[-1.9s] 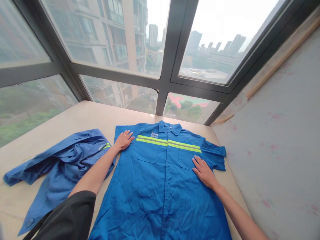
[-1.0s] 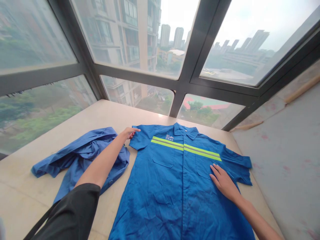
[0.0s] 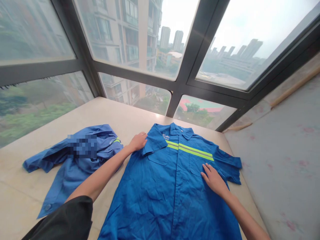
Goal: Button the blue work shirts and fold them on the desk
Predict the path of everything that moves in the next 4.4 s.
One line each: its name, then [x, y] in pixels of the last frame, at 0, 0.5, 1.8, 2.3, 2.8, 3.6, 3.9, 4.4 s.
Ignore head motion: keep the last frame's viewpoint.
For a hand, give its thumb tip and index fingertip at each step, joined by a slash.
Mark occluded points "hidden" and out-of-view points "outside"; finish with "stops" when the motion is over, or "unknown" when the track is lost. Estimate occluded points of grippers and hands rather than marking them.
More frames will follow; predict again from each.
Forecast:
bright blue short-sleeved work shirt with neon stripes: [175, 187] [174, 185] [168, 181] [171, 179] [175, 181] [174, 177] [178, 178] [177, 180]
left hand: [148, 141]/[149, 137] [152, 145]/[149, 140] [189, 147]/[188, 137] [214, 165]/[213, 159] [214, 164]/[214, 158] [222, 181]/[223, 180] [226, 186]/[228, 179] [214, 172]/[212, 172]
right hand: [202, 173]/[202, 165] [159, 147]/[160, 139] [233, 172]/[235, 167] [232, 164]/[235, 169] [236, 159]/[236, 161] unknown

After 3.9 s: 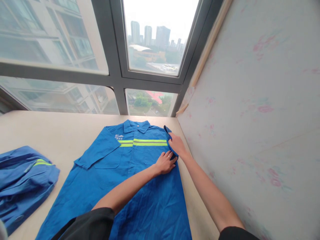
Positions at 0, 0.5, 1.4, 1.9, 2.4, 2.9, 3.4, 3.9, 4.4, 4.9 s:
bright blue short-sleeved work shirt with neon stripes: [129, 177] [128, 180] [133, 173] [135, 181] [135, 181] [135, 181] [135, 181] [135, 181] [135, 181] [136, 183]
left hand: [175, 165]/[177, 158] [163, 157]/[162, 158] [167, 139]/[167, 133] [168, 140]/[167, 132] [168, 139]/[167, 132] [158, 156]/[155, 148] [124, 194]/[120, 181] [129, 232]/[131, 210] outside outside

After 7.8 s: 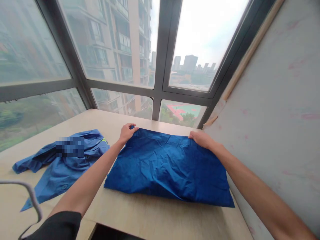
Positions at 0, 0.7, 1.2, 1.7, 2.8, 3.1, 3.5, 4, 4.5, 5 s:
bright blue short-sleeved work shirt with neon stripes: [167, 163] [161, 168] [163, 165] [161, 171] [161, 171] [161, 171] [161, 171] [161, 171] [161, 171] [158, 168]
left hand: [138, 128]/[136, 127] [140, 133]/[140, 132] [145, 137]/[143, 133] [161, 150]/[158, 142] [144, 153]/[144, 148] [179, 201]/[180, 184] [184, 239]/[188, 219] [183, 239]/[188, 220] [184, 239]/[186, 213] [185, 239]/[185, 213]
right hand: [190, 137]/[191, 139] [183, 140]/[185, 143] [180, 140]/[181, 139] [174, 156]/[175, 149] [186, 170]/[188, 162] [186, 171]/[188, 163] [187, 170]/[188, 163] [187, 166]/[188, 158] [195, 163]/[193, 158] [210, 186]/[209, 181]

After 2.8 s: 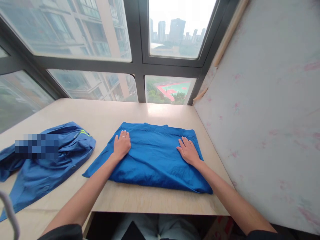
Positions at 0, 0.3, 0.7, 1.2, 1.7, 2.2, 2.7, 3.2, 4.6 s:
left hand: [132, 139]/[131, 133] [171, 176]/[172, 162] [178, 205]/[181, 189] [177, 204]/[181, 190] [179, 204]/[179, 184] [179, 205]/[178, 185] [179, 204]/[178, 184] [179, 202]/[179, 185] [147, 160]/[138, 150]
right hand: [177, 147]/[179, 140] [177, 148]/[179, 141] [178, 147]/[179, 140] [178, 143]/[179, 136] [185, 139]/[183, 135] [200, 157]/[199, 153] [203, 158]/[203, 155] [209, 180]/[206, 166] [158, 150]/[161, 141]

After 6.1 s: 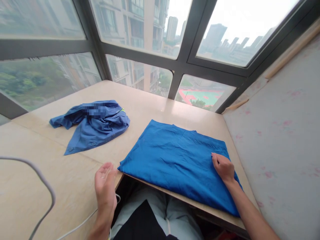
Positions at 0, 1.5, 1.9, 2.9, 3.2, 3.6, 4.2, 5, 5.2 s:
bright blue short-sleeved work shirt with neon stripes: [180, 161] [186, 162] [179, 159] [180, 153] [182, 154] [184, 155] stops
left hand: [115, 167]/[110, 164] [164, 174]/[165, 155] [141, 158]/[140, 145] [208, 186]/[208, 171] [220, 181]/[218, 166] [214, 190]/[218, 174] [216, 197]/[218, 174] [159, 170]/[167, 158] [161, 172]/[166, 160]
right hand: [212, 155]/[209, 155] [157, 130]/[161, 129] [154, 119]/[156, 120] [196, 139]/[196, 141] [204, 136]/[200, 137] [207, 135]/[204, 136] [204, 139]/[205, 137] [202, 142]/[204, 138] [202, 142]/[205, 138]

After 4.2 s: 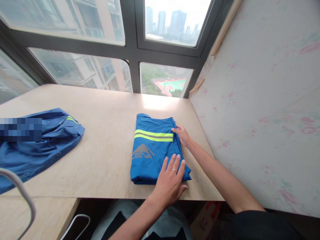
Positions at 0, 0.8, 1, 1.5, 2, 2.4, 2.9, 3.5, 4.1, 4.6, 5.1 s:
bright blue short-sleeved work shirt with neon stripes: [158, 148] [157, 148] [157, 148] [157, 149] [157, 151] [156, 152] [157, 154] [155, 154] [156, 154] [154, 155] [153, 156]
left hand: [185, 184]/[184, 161] [124, 178]/[132, 161] [126, 180]/[132, 164] [138, 161]/[136, 159] [143, 168]/[143, 161] [140, 173]/[140, 174] [142, 184]/[140, 179] [136, 194]/[129, 174] [131, 187]/[129, 170] [125, 190]/[129, 176] [124, 186]/[126, 179]
right hand: [171, 129]/[173, 126] [171, 131]/[174, 127] [172, 131]/[175, 127] [168, 142]/[172, 129] [168, 157]/[171, 145] [172, 156]/[174, 147] [138, 133]/[141, 124] [135, 129]/[137, 123] stops

